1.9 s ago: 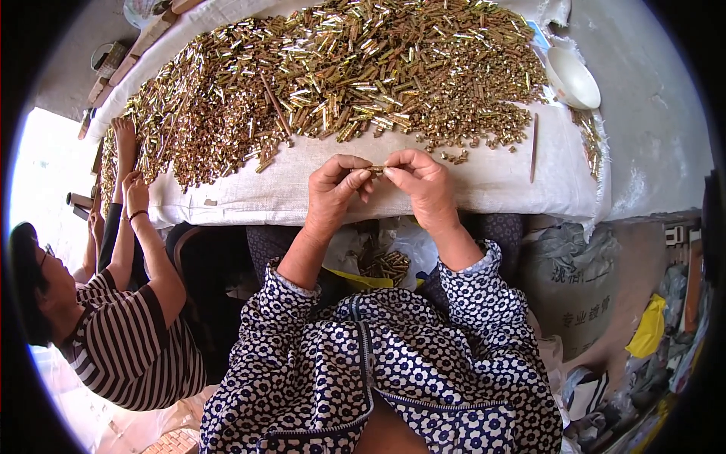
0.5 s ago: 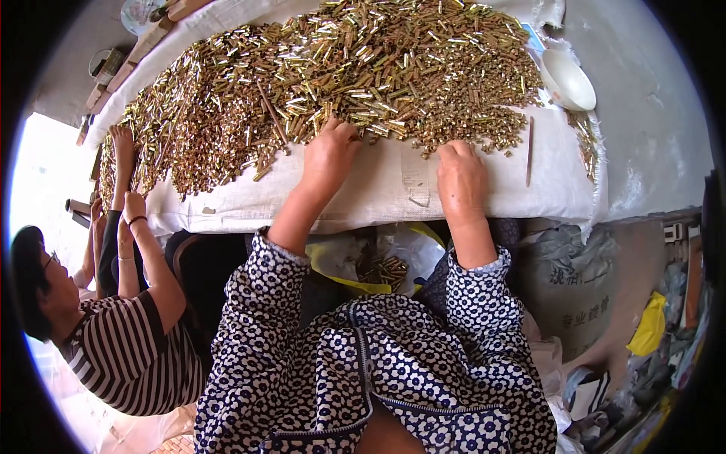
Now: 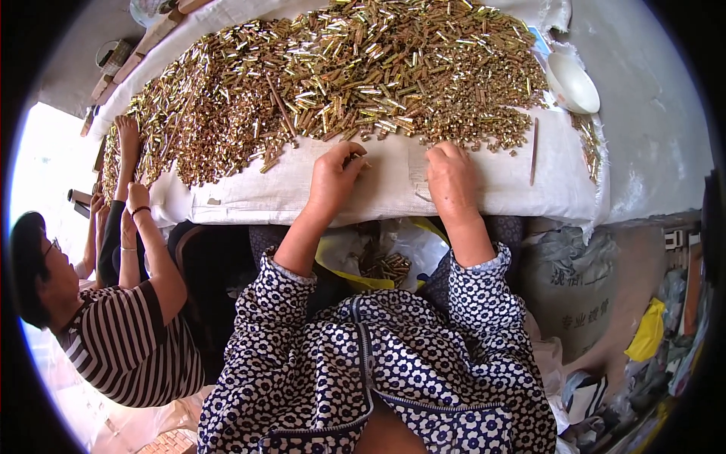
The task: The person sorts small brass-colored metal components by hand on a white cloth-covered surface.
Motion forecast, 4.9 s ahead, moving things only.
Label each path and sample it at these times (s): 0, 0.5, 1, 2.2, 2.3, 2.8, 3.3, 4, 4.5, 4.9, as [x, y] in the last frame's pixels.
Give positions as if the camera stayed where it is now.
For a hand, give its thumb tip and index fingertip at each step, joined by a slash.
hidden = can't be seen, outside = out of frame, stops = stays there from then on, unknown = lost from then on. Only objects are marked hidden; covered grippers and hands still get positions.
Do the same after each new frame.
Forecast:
left hand: [361, 160]/[361, 156] [361, 160]/[362, 161] [362, 162]/[366, 165] [390, 187]/[388, 184] [385, 179]/[384, 177] [351, 127]/[354, 122] [368, 178]/[366, 170] [369, 181]/[370, 177] [367, 175]/[367, 171] [385, 189]/[389, 184]
right hand: [432, 161]/[430, 156] [395, 175]/[395, 171] [389, 177]/[388, 169] [418, 171]/[414, 163] [427, 160]/[425, 148] [430, 155]/[432, 152] [398, 174]/[396, 165] [390, 179]/[390, 169] [387, 178]/[386, 169] [414, 174]/[414, 170]

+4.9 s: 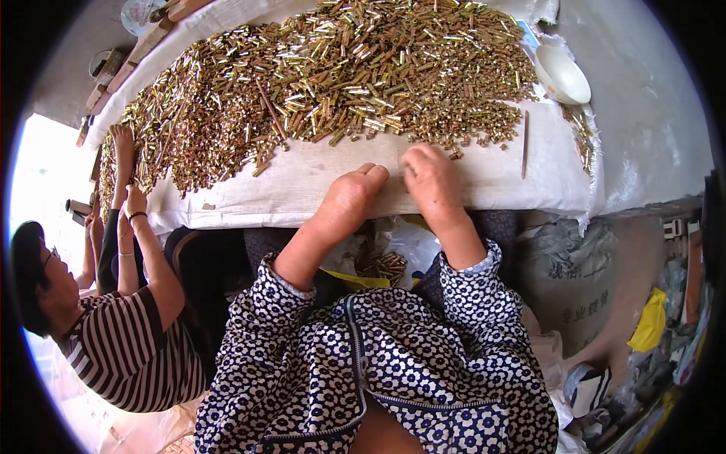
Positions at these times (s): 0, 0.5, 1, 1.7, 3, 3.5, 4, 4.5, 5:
brass tube: hidden hidden hidden [385, 133] [368, 169] hidden hidden hidden hidden
left hand: [377, 187]/[381, 182] [363, 210]/[363, 199] [387, 122]/[390, 118] [375, 143]/[381, 136] [355, 161]/[359, 161] [385, 182]/[388, 174] [363, 132]/[365, 129] [363, 142]/[365, 141] [373, 151]/[372, 145]
right hand: [405, 171]/[405, 167] [429, 151]/[428, 144] [429, 149]/[428, 146] [406, 158]/[402, 152] [381, 175]/[379, 167] [414, 162]/[414, 149] [422, 145]/[423, 144] stops

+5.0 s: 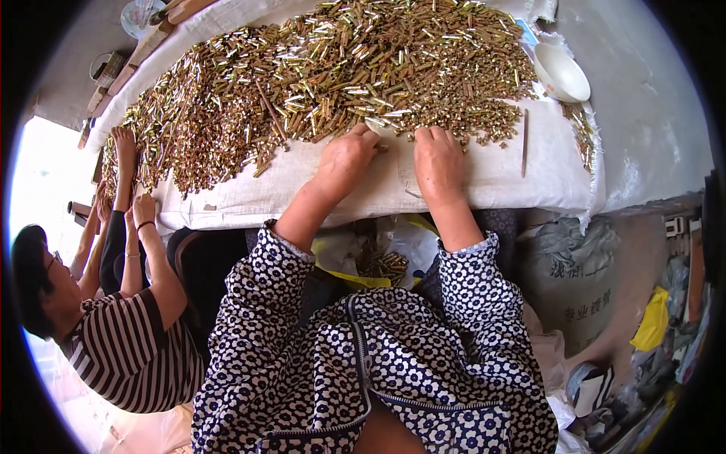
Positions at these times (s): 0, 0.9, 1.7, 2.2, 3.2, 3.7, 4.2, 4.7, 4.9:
left hand: [374, 150]/[373, 144] [364, 175]/[363, 172] [357, 174]/[359, 174] [377, 180]/[378, 177] [335, 139]/[339, 135] [348, 163]/[350, 159] [344, 167]/[349, 168] [376, 184]/[376, 179] [371, 199]/[371, 190]
right hand: [421, 143]/[422, 142] [390, 173]/[390, 169] [382, 180]/[381, 174] [394, 183]/[392, 178] [413, 146]/[416, 144] [374, 176]/[373, 169] [372, 180]/[370, 173] [394, 179]/[389, 173] [387, 163]/[382, 150]

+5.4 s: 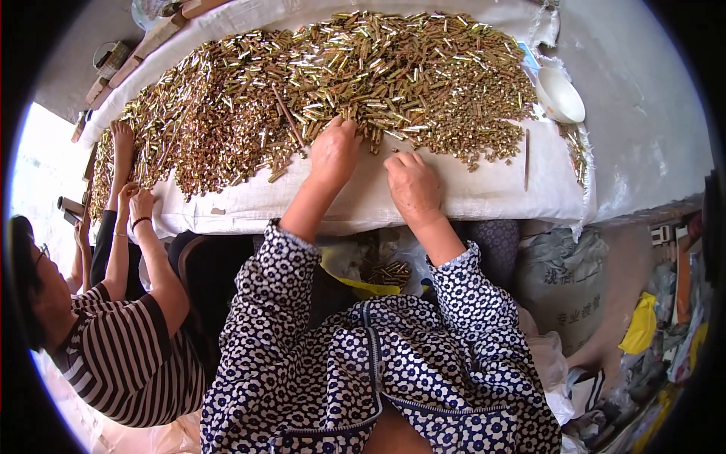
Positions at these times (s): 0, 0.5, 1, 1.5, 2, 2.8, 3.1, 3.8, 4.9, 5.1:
brass tube: hidden [370, 173] [374, 185] [377, 186] hidden hidden hidden hidden hidden hidden
small brass nut: [391, 169] [392, 174] [385, 185] [388, 186] hidden hidden hidden hidden hidden hidden
left hand: [356, 137]/[352, 133] [363, 177]/[361, 170] [368, 192]/[367, 185] [368, 189]/[370, 186] [389, 196]/[390, 191] [383, 142]/[388, 139] [382, 143]/[386, 139] [378, 191]/[377, 184] [395, 200]/[399, 195] [394, 192]/[396, 190]
right hand: [393, 169]/[390, 169] [393, 176]/[392, 168] [388, 189]/[388, 180] [391, 190]/[391, 181] [404, 197]/[403, 193] [461, 169]/[462, 161] [460, 172]/[460, 168] [403, 192]/[402, 184] [422, 194]/[419, 189] [459, 168]/[461, 158]

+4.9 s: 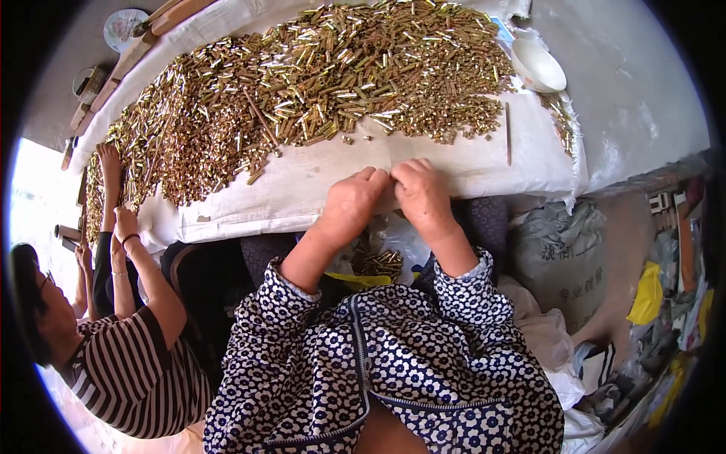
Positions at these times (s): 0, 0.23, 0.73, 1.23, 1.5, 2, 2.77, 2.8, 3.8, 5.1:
brass tube: hidden hidden hidden [359, 152] [357, 167] [352, 171] [361, 178] [362, 179] hidden hidden
left hand: [374, 189]/[377, 183] [373, 181]/[375, 179] [372, 121]/[376, 115] [356, 148]/[360, 143] [351, 162]/[353, 160] [343, 164]/[345, 165] [347, 170]/[350, 171] [347, 171]/[350, 171] [371, 201]/[366, 194] [361, 181]/[361, 179]
right hand: [401, 180]/[397, 174] [439, 150]/[440, 139] [430, 156]/[428, 150] [408, 165]/[404, 160] [404, 169]/[401, 165] [399, 173]/[396, 169] [377, 183]/[376, 175] [377, 183]/[376, 176] [423, 149]/[425, 137] [386, 174]/[385, 170]

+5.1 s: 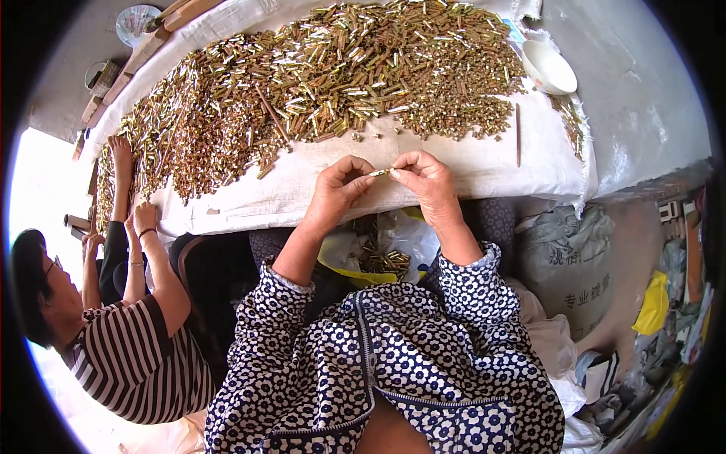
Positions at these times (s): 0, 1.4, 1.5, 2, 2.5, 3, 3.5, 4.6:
left hand: [371, 178]/[371, 176] [362, 145]/[367, 143] [352, 126]/[356, 122] [351, 135]/[355, 126] [358, 133]/[359, 123] [342, 130]/[347, 125] [341, 132]/[347, 121] [360, 163]/[360, 163]
right hand: [396, 172]/[395, 167] [449, 147]/[451, 138] [448, 149]/[449, 142] [441, 157]/[440, 150] [427, 161]/[424, 155] unknown

